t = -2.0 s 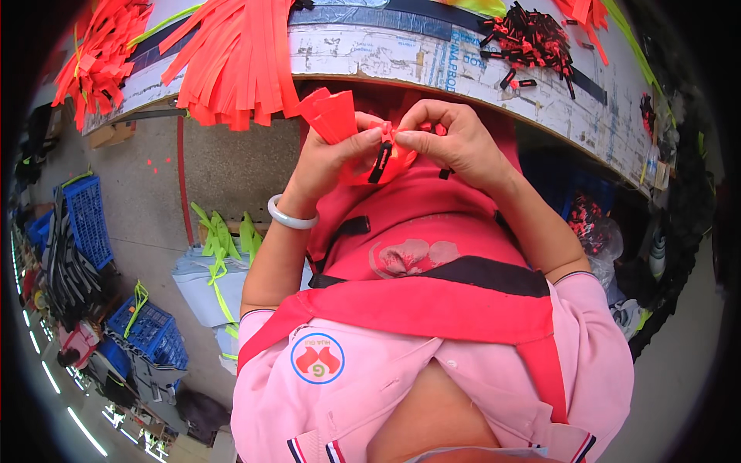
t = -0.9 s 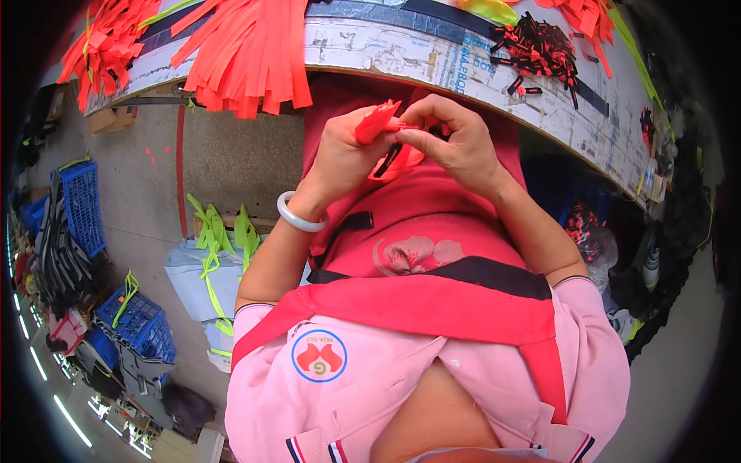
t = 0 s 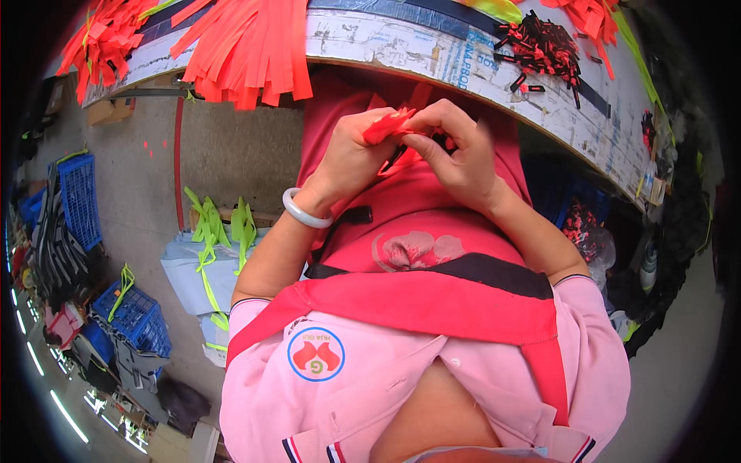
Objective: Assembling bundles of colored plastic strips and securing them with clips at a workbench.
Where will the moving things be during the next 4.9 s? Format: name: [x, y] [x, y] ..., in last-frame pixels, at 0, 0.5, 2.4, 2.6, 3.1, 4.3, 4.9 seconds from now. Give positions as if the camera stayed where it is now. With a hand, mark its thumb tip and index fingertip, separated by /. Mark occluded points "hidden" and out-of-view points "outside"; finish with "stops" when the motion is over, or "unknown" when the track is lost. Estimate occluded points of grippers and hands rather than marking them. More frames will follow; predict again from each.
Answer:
bundle of red strips: [383, 130] [380, 131] [418, 124] [418, 124] [388, 111] [360, 105] [357, 95]
single red strip: [402, 157] hidden [437, 121] [435, 117] [420, 126] [416, 133] [410, 135]
black and red clip: [394, 155] [391, 160] [432, 109] [426, 103] [409, 121] [408, 132] [400, 124]
left hand: [400, 137]/[408, 134] [400, 136]/[406, 133] [432, 97]/[442, 97] [432, 95]/[439, 92] [410, 91]/[413, 92] [399, 108]/[401, 103] [395, 94]/[397, 93]
right hand: [409, 139]/[413, 127] [407, 139]/[410, 129] [443, 84]/[447, 90] [436, 74]/[443, 80] [422, 93]/[421, 105] [412, 99]/[418, 105] [402, 108]/[406, 106]

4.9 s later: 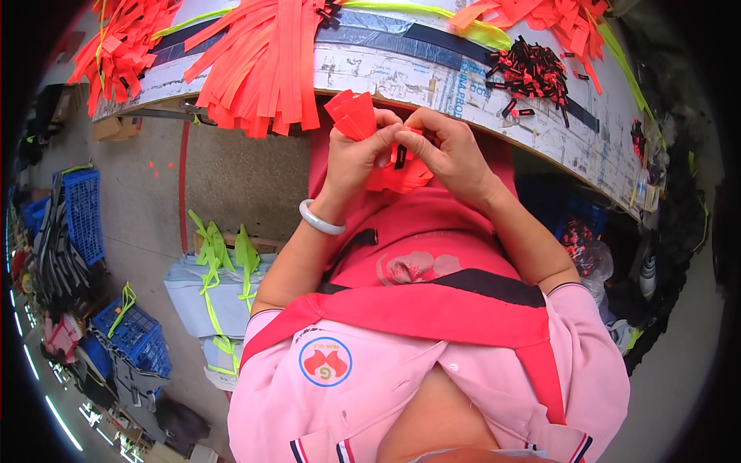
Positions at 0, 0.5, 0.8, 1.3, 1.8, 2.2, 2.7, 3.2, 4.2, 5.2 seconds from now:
bundle of red strips: [361, 127] [358, 150] [362, 139] [375, 143] [368, 129] [378, 130] [381, 125] [401, 150] [377, 135] [391, 137]
single red strip: [410, 164] [389, 56] [309, 43] [322, 83] stops
black and red clip: [401, 154] [383, 102] hidden hidden hidden hidden hidden hidden hidden hidden
left hand: [396, 127]/[397, 125] [393, 147]/[394, 146] [400, 141]/[400, 139] [399, 145]/[395, 132] [382, 122]/[385, 125] [387, 126]/[387, 116] [402, 126]/[403, 120] [408, 140]/[409, 130] [406, 141]/[406, 137] [413, 138]/[419, 139]
right hand: [403, 140]/[406, 137] [378, 78]/[379, 82] outside [371, 129]/[360, 117] [397, 107]/[395, 108] [397, 119]/[396, 117] [414, 130]/[414, 131] [400, 139]/[405, 152] [423, 133]/[415, 136] [427, 128]/[418, 130]

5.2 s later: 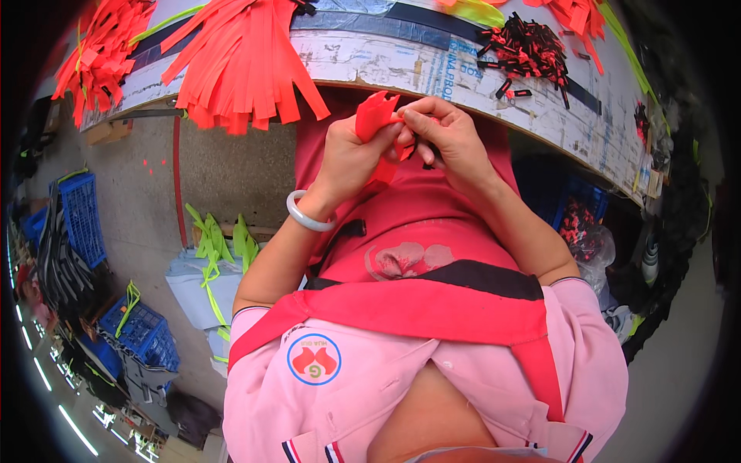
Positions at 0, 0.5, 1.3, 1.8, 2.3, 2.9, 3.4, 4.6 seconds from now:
bundle of red strips: [374, 125] [367, 124] [347, 125] [347, 128] [348, 128] [345, 129] [346, 129] [340, 130]
black and red clip: [405, 139] [411, 143] [382, 160] [388, 166] [394, 171] [389, 174] [390, 175] [385, 169]
left hand: [398, 125]/[405, 125] [393, 126]/[398, 123] [376, 131]/[382, 128] [377, 135]/[382, 137] [377, 141]/[382, 143] [375, 142]/[382, 146] [372, 146]/[378, 149] [371, 135]/[379, 133]
right hand: [412, 114]/[403, 116] [414, 117]/[412, 126] [399, 140]/[398, 141] [397, 145]/[401, 147] [396, 149]/[402, 152] [396, 150]/[400, 153] [393, 156]/[397, 157] [394, 142]/[396, 145]

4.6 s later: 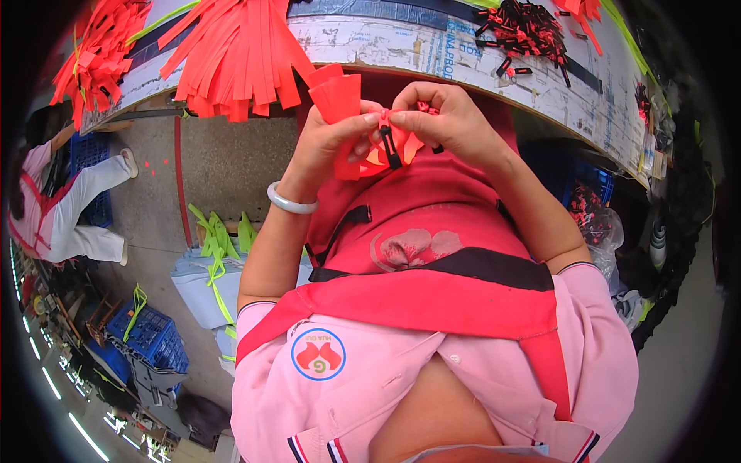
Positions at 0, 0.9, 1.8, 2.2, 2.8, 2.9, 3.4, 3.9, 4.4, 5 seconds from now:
bundle of red strips: [342, 109] [362, 122] [372, 107] [354, 97] [305, 129] [310, 129] [317, 123] [329, 129] [330, 132] [344, 138]
black and red clip: [389, 146] hidden hidden hidden [341, 150] [345, 151] [365, 146] [382, 144] [382, 149] [384, 159]
left hand: [373, 112]/[381, 111] [388, 130]/[393, 116] [387, 99]/[390, 103] [371, 88]/[373, 100] [329, 124]/[337, 116] [336, 124]/[344, 115] [348, 120]/[355, 117] [360, 131]/[360, 124] [364, 135]/[363, 124] [367, 141]/[372, 130]
right hand: [397, 117]/[399, 121] [390, 134]/[393, 117] [406, 87]/[409, 90] [384, 81]/[389, 84] [354, 124]/[358, 125] [360, 127]/[364, 128] [367, 121]/[373, 123] [364, 126]/[365, 114] [365, 136]/[365, 121] [369, 142]/[370, 130]

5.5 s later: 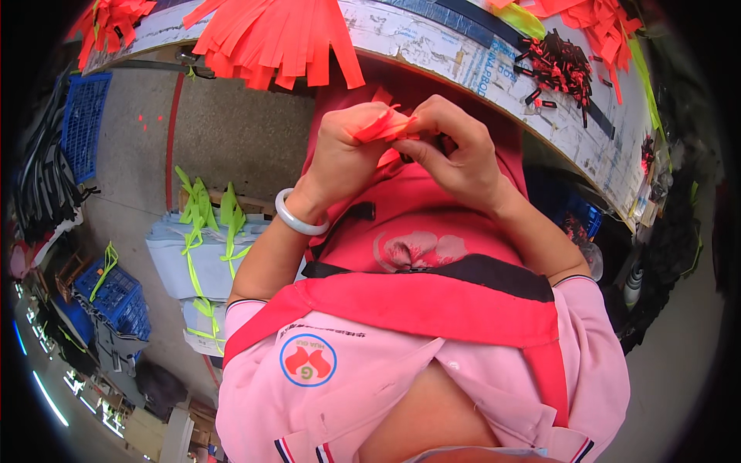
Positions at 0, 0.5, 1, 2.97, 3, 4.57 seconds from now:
bundle of red strips: [377, 130] [382, 122] [344, 115] [386, 99] [386, 101] [394, 113]
left hand: [403, 136]/[409, 126] [407, 132]/[410, 125] [372, 105]/[374, 99] [412, 99]/[407, 101] stops
right hand: [405, 148]/[412, 135] [409, 133]/[416, 126] [391, 116]/[385, 108] [426, 95]/[422, 95] [426, 96]/[422, 96] [444, 89]/[425, 89]

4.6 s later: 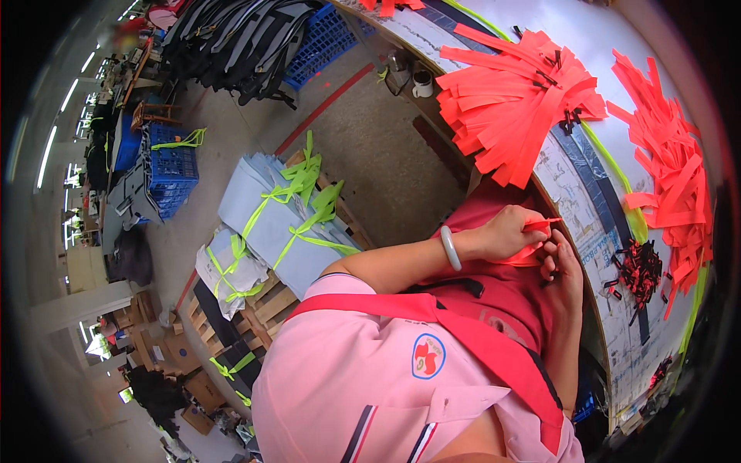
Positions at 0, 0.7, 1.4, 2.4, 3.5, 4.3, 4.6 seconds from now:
bundle of red strips: [530, 237] [535, 241] [530, 231] [527, 239] [523, 224] [520, 212] [520, 217]
black and red clip: hidden hidden [558, 245] hidden [527, 251] [522, 251] [521, 257]
left hand: [543, 236]/[543, 236] [547, 249]/[546, 253] [545, 241]/[548, 241] [538, 248]/[543, 245] [537, 237]/[543, 235] [537, 234]/[539, 236] [535, 239]/[536, 241]
right hand: [564, 242]/[552, 234] [569, 243]/[561, 233] [568, 246]/[557, 240] [549, 253]/[552, 242] [550, 248]/[543, 245] [546, 256]/[546, 256] [547, 257]/[544, 260]

